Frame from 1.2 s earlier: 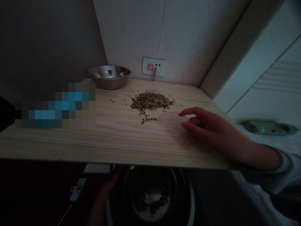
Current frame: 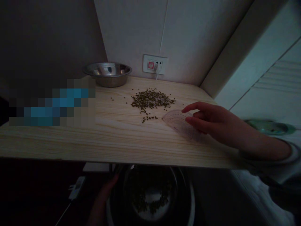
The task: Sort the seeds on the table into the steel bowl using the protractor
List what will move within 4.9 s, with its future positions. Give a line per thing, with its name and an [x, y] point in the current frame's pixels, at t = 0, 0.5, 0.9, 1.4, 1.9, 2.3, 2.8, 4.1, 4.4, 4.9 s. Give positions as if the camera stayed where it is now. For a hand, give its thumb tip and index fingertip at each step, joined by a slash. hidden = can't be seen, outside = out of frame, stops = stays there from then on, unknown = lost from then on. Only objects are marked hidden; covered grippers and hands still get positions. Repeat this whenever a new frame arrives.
clear plastic protractor: [181, 123] [184, 120] [182, 117] [180, 113] [166, 103] [164, 105] [174, 114] [169, 112] [167, 112] [165, 111]
left hand: [123, 178]/[125, 169] [120, 179]/[123, 170] [118, 173]/[120, 160] [121, 175]/[126, 163] [113, 178]/[117, 166] [123, 177]/[129, 166] [122, 177]/[129, 167] [118, 175]/[121, 163] [116, 177]/[120, 165] [118, 175]/[121, 162]
right hand: [187, 121]/[181, 115] [191, 117]/[185, 112] [188, 114]/[183, 111] [190, 111]/[185, 107] [177, 103]/[171, 99] [176, 106]/[168, 102] [187, 115]/[177, 112] [181, 111]/[171, 108] [179, 110]/[169, 108] [176, 110]/[167, 107]

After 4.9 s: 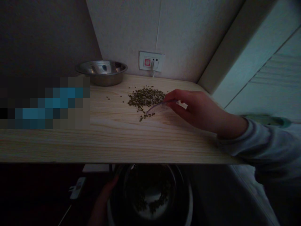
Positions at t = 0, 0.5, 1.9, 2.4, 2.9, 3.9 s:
left hand: [115, 175]/[119, 162] [117, 179]/[121, 168] [117, 174]/[121, 164] [116, 174]/[120, 165] [119, 173]/[125, 164] [115, 175]/[118, 164]

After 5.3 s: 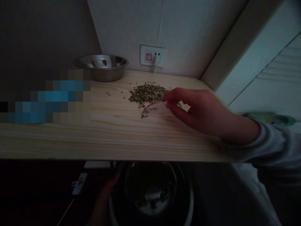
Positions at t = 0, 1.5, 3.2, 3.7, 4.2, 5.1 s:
clear plastic protractor: [158, 109] [152, 132] [152, 105] stops
right hand: [173, 107]/[163, 102] [168, 142]/[153, 132] [166, 104]/[157, 99] stops

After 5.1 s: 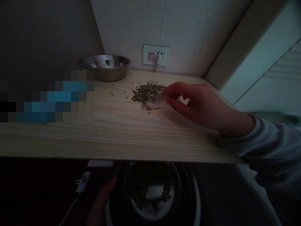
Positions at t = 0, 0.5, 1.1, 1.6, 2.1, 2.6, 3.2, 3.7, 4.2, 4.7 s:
clear plastic protractor: [157, 102] [156, 103] [156, 103] [156, 102] [158, 101] [158, 100] [157, 103] [153, 102] [157, 108] [158, 108]
left hand: [115, 174]/[117, 171] [117, 177]/[122, 167] [119, 175]/[122, 165] [115, 171]/[120, 159] [112, 175]/[118, 166] [112, 171]/[119, 162] [119, 172]/[121, 162] [120, 179]/[122, 168] [121, 175]/[123, 164] [118, 175]/[121, 166]
right hand: [171, 103]/[163, 97] [171, 104]/[163, 98] [171, 103]/[163, 97] [171, 103]/[162, 97] [173, 103]/[165, 97] [171, 102]/[164, 96] [171, 104]/[162, 99] [167, 103]/[159, 99] [169, 108]/[158, 105] [172, 109]/[162, 104]

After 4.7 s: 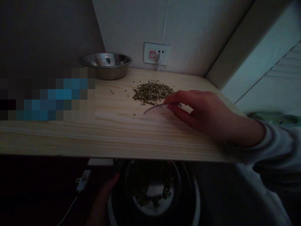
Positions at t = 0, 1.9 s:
clear plastic protractor: [161, 109] [137, 129]
large steel bowl with seeds: [154, 192] [144, 196]
left hand: [121, 175]/[123, 165] [110, 179]/[114, 176]
right hand: [175, 110]/[165, 105] [152, 131]/[140, 126]

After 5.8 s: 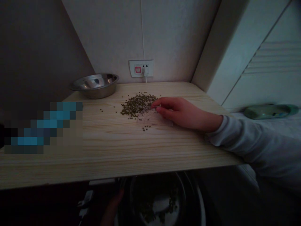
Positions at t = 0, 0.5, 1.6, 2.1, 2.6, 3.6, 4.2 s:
clear plastic protractor: [150, 117] [150, 113] [159, 117] [148, 113] [146, 121] [156, 126] [165, 133]
large steel bowl with seeds: hidden [166, 201] [161, 204] [163, 205] [164, 206] [161, 207] [166, 208]
right hand: [160, 109]/[152, 108] [158, 108]/[152, 108] [164, 108]/[158, 109] [154, 107]/[149, 107] [153, 112]/[147, 113] [159, 117]/[154, 119] [169, 126]/[170, 129]

